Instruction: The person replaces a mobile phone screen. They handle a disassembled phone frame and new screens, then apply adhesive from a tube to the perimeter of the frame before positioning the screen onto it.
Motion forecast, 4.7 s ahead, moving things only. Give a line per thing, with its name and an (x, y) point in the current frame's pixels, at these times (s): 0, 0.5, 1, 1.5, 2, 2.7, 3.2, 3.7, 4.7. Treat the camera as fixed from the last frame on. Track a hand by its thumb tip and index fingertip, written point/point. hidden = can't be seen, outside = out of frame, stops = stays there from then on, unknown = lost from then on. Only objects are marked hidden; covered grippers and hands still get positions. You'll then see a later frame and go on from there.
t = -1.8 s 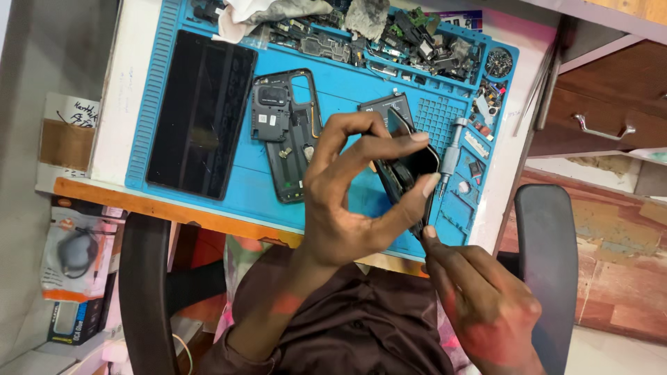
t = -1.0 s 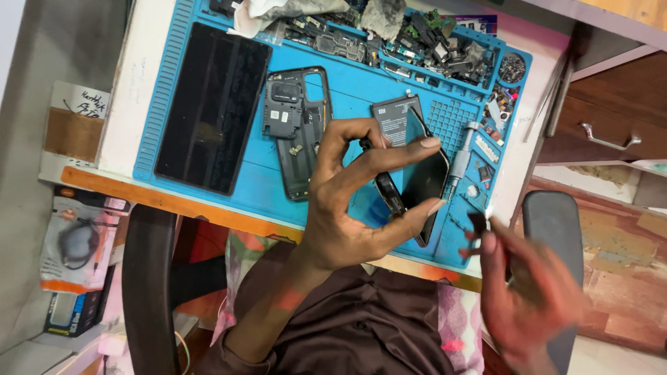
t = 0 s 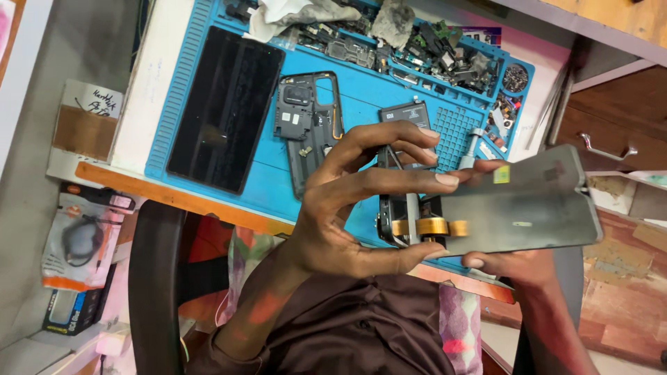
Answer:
phone mid-frame with grey metal plate: (398, 203) (364, 232) (354, 280) (366, 282) (336, 252) (321, 274) (320, 278) (245, 253) (286, 160)
phone screen with silver back and orange flex cable: (516, 206) (543, 214) (491, 215) (510, 225) (520, 231) (517, 230) (513, 227) (543, 214) (540, 222)
left hand: (435, 252)/(436, 191) (400, 293)/(352, 172) (400, 356)/(321, 283) (403, 362)/(346, 302) (374, 258)/(268, 158) (372, 255)/(309, 230) (372, 262)/(307, 239) (309, 217)/(228, 214) (299, 131)/(281, 105)
right hand: (465, 258)/(483, 168) (517, 261)/(533, 174) (455, 263)/(528, 155) (491, 243)/(532, 171) (522, 250)/(536, 183) (475, 238)/(533, 185) (477, 236)/(532, 186) (525, 217)/(578, 175) (532, 224)/(562, 180)

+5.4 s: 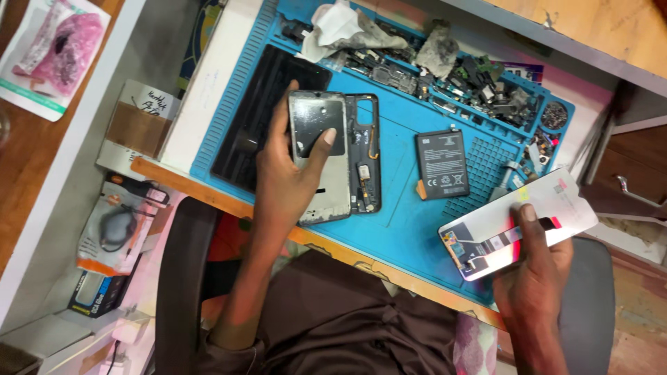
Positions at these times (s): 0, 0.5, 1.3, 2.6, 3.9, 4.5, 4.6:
phone mid-frame with grey metal plate: (319, 156) (298, 151) (372, 174) (364, 167) stops
phone screen with silver back and orange flex cable: (517, 224) (508, 215) (510, 224) (518, 228) (494, 215) (533, 251) (536, 256)
left hand: (334, 132)/(294, 84) (269, 105)/(270, 78) (375, 129)/(362, 98) (455, 198)/(455, 167) (460, 279)/(462, 170) (451, 320)/(463, 208) (467, 315)/(480, 208)
right hand: (530, 212)/(533, 196) (534, 209)/(536, 192) (535, 212)/(539, 187) (543, 217)/(550, 194) (513, 254)/(551, 176) (529, 284)/(612, 205) (525, 284)/(613, 211)

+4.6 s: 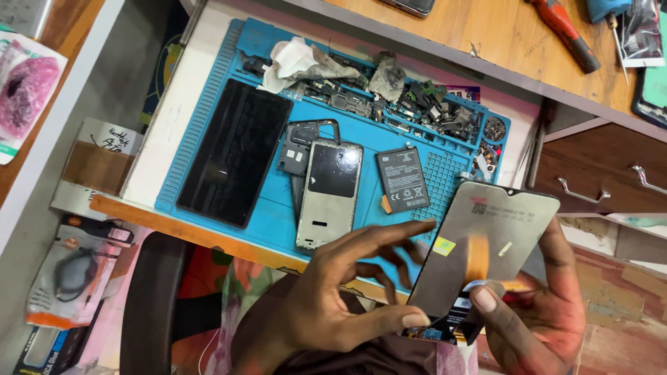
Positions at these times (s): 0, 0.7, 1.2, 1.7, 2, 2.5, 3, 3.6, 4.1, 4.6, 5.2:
phone mid-frame with grey metal plate: (329, 196) (329, 196) (329, 196) (329, 196) (329, 196) (329, 196) (329, 196) (329, 196) (329, 196) (333, 190) (304, 210)
phone screen with silver back and orange flex cable: (483, 260) (452, 266) (433, 268) (435, 270) (431, 249) (436, 232) (451, 250) (443, 260) (449, 254) (447, 110) (440, 111)
left hand: (424, 323)/(429, 221) (398, 269)/(408, 230) (385, 268)/(396, 225) (390, 259)/(402, 222) (386, 262)/(392, 212) (392, 276)/(414, 224) (394, 219)/(407, 193) (392, 267)/(392, 206) (322, 210)/(322, 172) (351, 227)/(316, 171) (270, 255)/(320, 168)
right hand: (479, 289)/(543, 214) (462, 295)/(512, 215) (448, 302)/(499, 216) (457, 327)/(501, 228) (470, 290)/(474, 221) (465, 281)/(441, 194) (429, 248)/(434, 299) (434, 282)/(442, 343) (478, 288)/(429, 223) (463, 124)/(471, 91) (460, 126)/(475, 104)

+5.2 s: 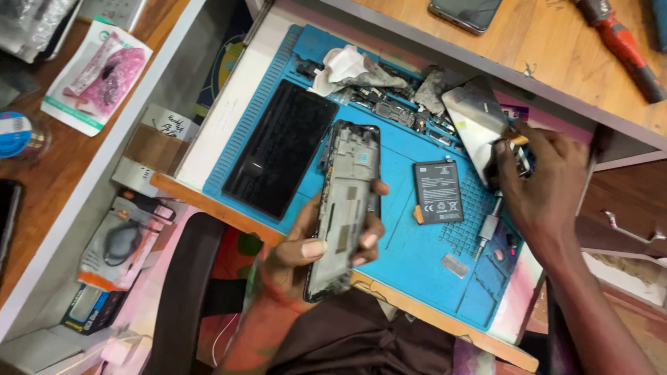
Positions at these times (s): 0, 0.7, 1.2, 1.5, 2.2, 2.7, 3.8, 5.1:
phone mid-frame with grey metal plate: (344, 210) (348, 228) (358, 250) (376, 277) (379, 286) (376, 277) (404, 283) (395, 336)
phone motherboard: hidden hidden (494, 278) (463, 226) (420, 240) (405, 232) hidden (323, 343)
left hand: (317, 245)/(365, 172) (275, 212)/(412, 230) (307, 236)/(404, 210) (340, 254)/(415, 256) (364, 248)/(431, 262) (372, 254)/(421, 252) (407, 239)/(396, 232) (290, 321)/(329, 342)
right hand: (500, 146)/(518, 126) (402, 254)/(408, 184) (479, 269)/(488, 253) (463, 239)/(463, 214) (457, 241)/(407, 210) (421, 234)/(420, 178) (444, 264)/(432, 238) (474, 295)/(455, 263)

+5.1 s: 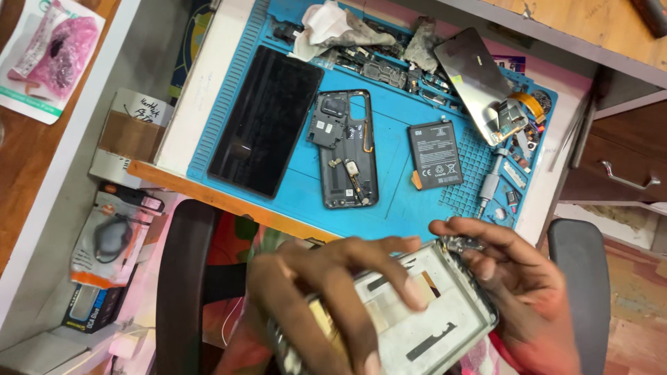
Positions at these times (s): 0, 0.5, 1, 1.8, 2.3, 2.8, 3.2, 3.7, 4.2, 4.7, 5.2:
phone mid-frame with grey metal plate: (401, 310) (422, 310) (428, 310) (421, 286) (420, 282) (422, 279) (385, 200) (391, 212) (385, 209) (372, 223) (395, 238)
phone motherboard: (325, 325) (349, 349) (350, 359) (373, 329) hidden hidden hidden hidden hidden hidden hidden
black adhesive tube: hidden hidden hidden hidden hidden outside outside outside outside (484, 210) (520, 248)
left hand: (280, 309)/(328, 326) outside outside (377, 366)/(376, 350) (395, 351)/(415, 343) (437, 279)/(468, 259) (377, 139)/(403, 107) (389, 147)/(426, 139) (381, 141)/(420, 129) (353, 142)/(414, 123) (393, 169)/(438, 167)
right hand: (482, 261)/(459, 229) (500, 275)/(487, 254) (477, 264)/(458, 232) (465, 242)/(447, 220) (447, 242)/(433, 228) (452, 221)/(411, 244) (454, 222)/(423, 244) outside outside (473, 226)/(480, 188) (511, 240)/(512, 216)

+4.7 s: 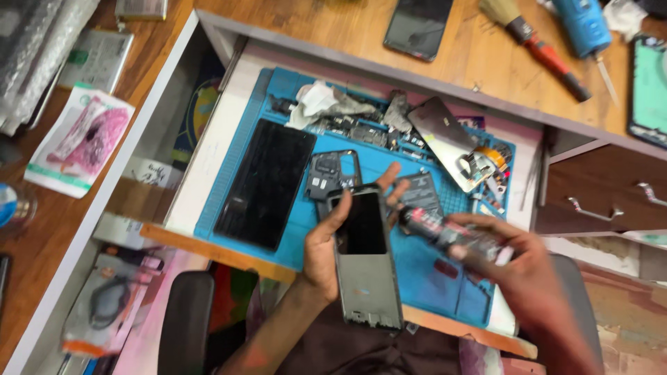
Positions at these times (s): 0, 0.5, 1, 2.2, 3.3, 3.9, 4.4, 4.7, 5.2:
phone mid-frame with grey metal plate: (367, 256) (387, 269) (388, 275) (382, 265) (399, 266) (401, 291) (383, 274) (381, 276) (378, 270)
black adhesive tube: (453, 236) (478, 261) (502, 242) (491, 230) (572, 251) (535, 258) (565, 257) (539, 239) (460, 237)
left hand: (346, 190)/(393, 172) (380, 209)/(417, 206) (384, 212)/(419, 208) (378, 208)/(409, 206) (403, 210)/(413, 218) (401, 227)/(423, 219) (366, 212)/(400, 196) (377, 225)/(397, 202) (373, 221)/(394, 200)
right hand: (453, 254)/(455, 221) (484, 263)/(481, 242) (505, 247)/(514, 231) (560, 230)/(472, 230) (618, 238)/(571, 239) (538, 228)/(508, 229) (616, 242)/(560, 237) (552, 235)/(537, 229) (542, 232)/(490, 219)

